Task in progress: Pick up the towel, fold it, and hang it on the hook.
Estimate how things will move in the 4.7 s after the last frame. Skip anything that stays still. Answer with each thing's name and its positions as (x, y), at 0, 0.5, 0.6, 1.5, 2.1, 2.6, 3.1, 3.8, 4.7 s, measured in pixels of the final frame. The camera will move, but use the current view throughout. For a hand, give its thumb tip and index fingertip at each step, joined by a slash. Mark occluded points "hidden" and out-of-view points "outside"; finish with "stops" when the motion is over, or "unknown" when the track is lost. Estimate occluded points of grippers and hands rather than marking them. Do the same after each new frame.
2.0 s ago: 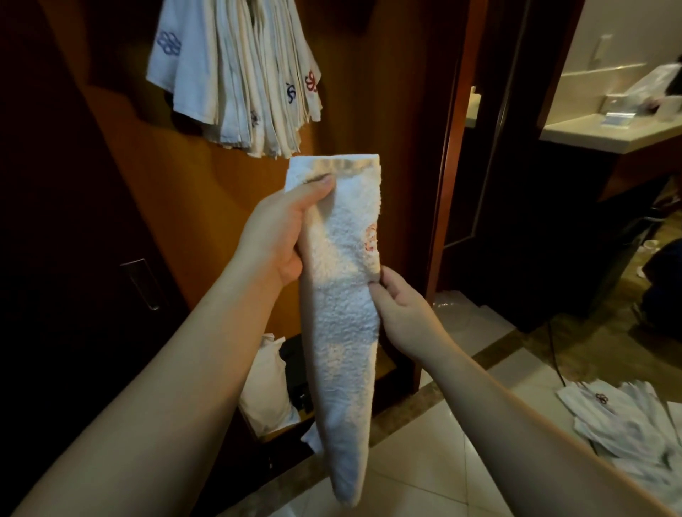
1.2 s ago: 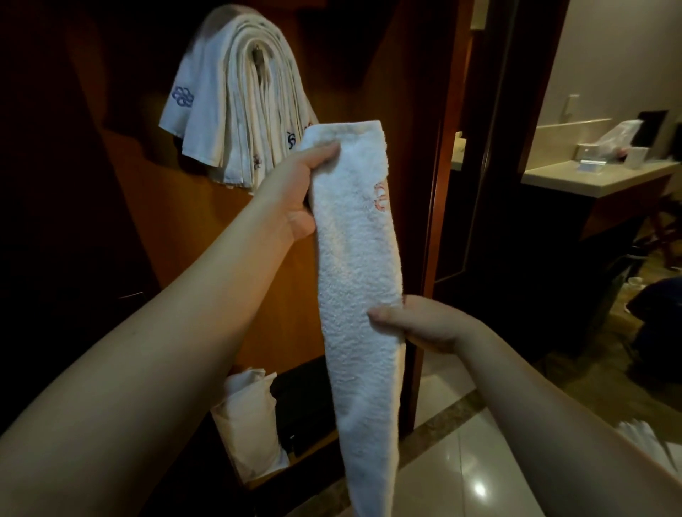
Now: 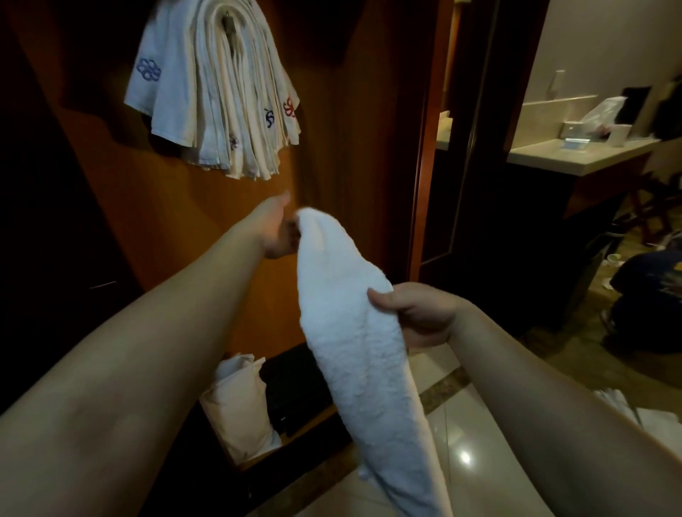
white towel with pink flower: (357, 336) (349, 234) (344, 216) (342, 175) (369, 190) (345, 215) (336, 231) (312, 153) (285, 73)
left hand: (292, 193)/(302, 221) (348, 273)/(319, 243) (351, 276)/(320, 238) (319, 284)/(313, 270) (230, 279)/(223, 264) (199, 284)/(202, 260) (181, 302)/(183, 302) (248, 311)/(233, 305) (238, 92)/(263, 103)
right hand: (363, 299)/(338, 313) (372, 207)/(352, 222) (364, 195)/(350, 207) (359, 146)/(352, 162) (418, 147)/(418, 159) (407, 186)/(402, 187) (396, 197)/(379, 203) (346, 133)/(328, 140) (285, 53)/(282, 69)

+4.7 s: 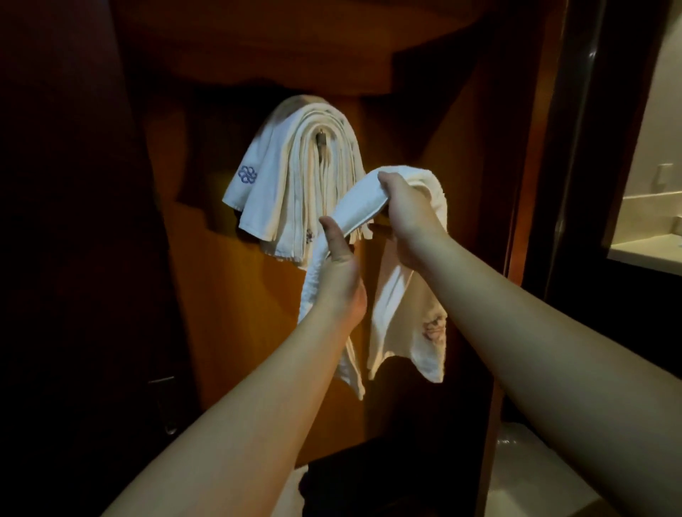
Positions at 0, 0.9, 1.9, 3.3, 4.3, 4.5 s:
white towel with pink flower: (375, 192) (328, 94) (318, 102) (321, 102) hidden hidden
left hand: (327, 213)/(348, 216) (288, 84)/(295, 100) (283, 134)/(287, 139) (296, 212)/(293, 229) (489, 494)/(477, 473) outside/(553, 514)
right hand: (378, 174)/(373, 188) (368, 85)/(353, 92) (358, 123)/(344, 139) (382, 197)/(376, 213) outside outside

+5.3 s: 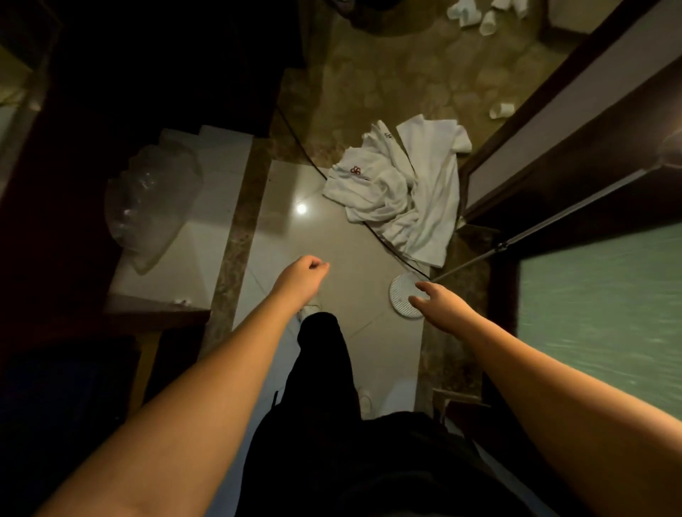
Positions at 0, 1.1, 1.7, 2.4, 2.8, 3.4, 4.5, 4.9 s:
white towel with red flower: (368, 187) (368, 187) (372, 178) (378, 178) (366, 162) (327, 169) outside outside
left hand: (327, 263)/(324, 271) (373, 200)/(371, 203) (390, 180)/(391, 188) (378, 141)/(387, 153) (350, 104)/(372, 131) (270, 68)/(296, 120) unknown
right hand: (409, 298)/(417, 285) (392, 202)/(400, 201) (395, 176)/(389, 190) (391, 151)/(384, 162) (383, 120)/(374, 134) (377, 85)/(373, 137) unknown

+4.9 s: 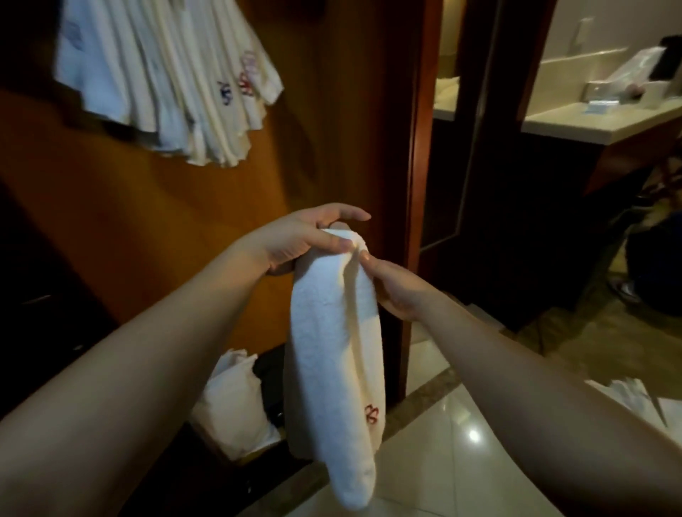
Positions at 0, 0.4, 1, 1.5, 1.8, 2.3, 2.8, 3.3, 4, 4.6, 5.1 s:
white towel with red flower: (338, 362) (253, 360) (268, 373) (262, 330) (280, 304) (267, 344) (316, 327) (275, 352) (244, 422) (221, 434) (238, 429)
left hand: (354, 250)/(370, 221) (198, 211)/(206, 177) (182, 217)/(208, 235) (196, 244)/(198, 230) (139, 230)/(151, 233) (178, 208)/(166, 195) (151, 295)/(125, 313) (106, 297)/(103, 301) (164, 313)/(179, 310) (160, 323)/(204, 300) (145, 327)/(204, 299)
right hand: (351, 256)/(333, 267) (297, 346)/(309, 349) (221, 151)/(231, 169) (221, 101)/(209, 113) (284, 45)/(302, 44) (298, 71)/(301, 71) (356, 81)/(357, 98) (387, 163)/(388, 172) (273, 297)/(259, 294) (191, 323)/(195, 280) (210, 305)/(190, 275)

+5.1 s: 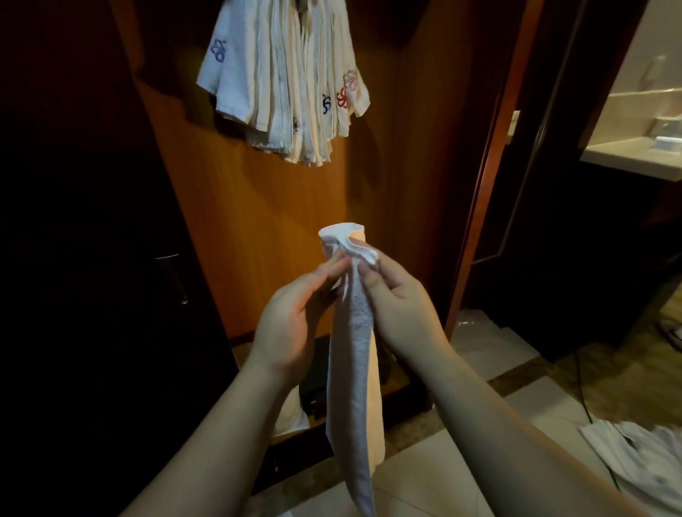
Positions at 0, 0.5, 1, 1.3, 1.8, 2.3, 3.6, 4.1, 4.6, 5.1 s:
white towel with red flower: (355, 368) (385, 356) (393, 345) (380, 337) (375, 331) (376, 309) (373, 322) (376, 368) (364, 398) (363, 372)
left hand: (323, 270)/(355, 259) (327, 286)/(315, 259) (285, 200)/(308, 209) (263, 166)/(296, 177) (262, 158)/(280, 157) (270, 112)/(285, 163) (319, 167)/(339, 176) (309, 248)/(319, 264) (365, 305)/(374, 292) (344, 282)/(389, 281)
right hand: (361, 263)/(345, 240) (421, 206)/(397, 206) (477, 188)/(457, 185) (486, 162)/(462, 155) (490, 139)/(460, 138) (495, 110)/(457, 122) (450, 168)/(412, 179) (417, 243)/(400, 260) (377, 295)/(350, 303) (365, 299)/(352, 289)

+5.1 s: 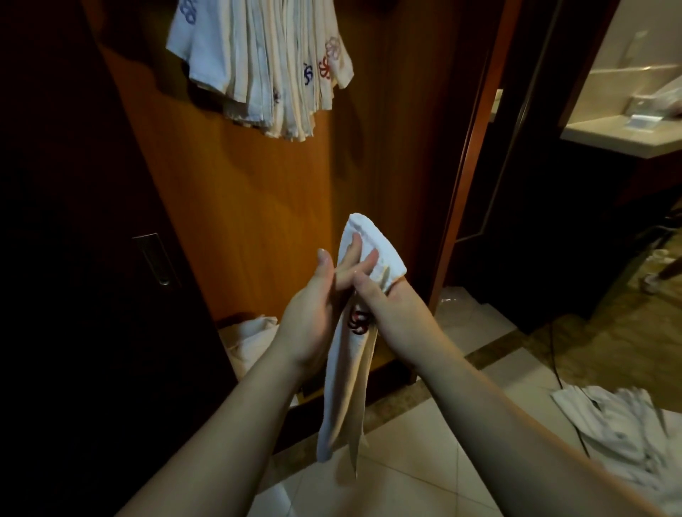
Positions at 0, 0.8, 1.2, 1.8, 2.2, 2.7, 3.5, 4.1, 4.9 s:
white towel with red flower: (352, 341) (393, 324) (356, 302) (344, 277) (360, 271) (361, 302) (390, 212) (399, 114) (363, 27)
left hand: (331, 253)/(376, 252) (372, 218)/(387, 212) (364, 177)/(366, 183) (323, 101)/(327, 111) (334, 83)/(340, 96) (314, 119)/(310, 131) (368, 258)/(373, 255) (381, 197)/(347, 167) (320, 41)/(323, 53)
right hand: (352, 269)/(339, 261) (409, 151)/(369, 152) (412, 270)/(356, 272) (355, 292)/(347, 285) (379, 297)/(348, 289) (375, 313)/(339, 323) (426, 142)/(391, 161) (419, 63)/(394, 100) outside/(370, 21)

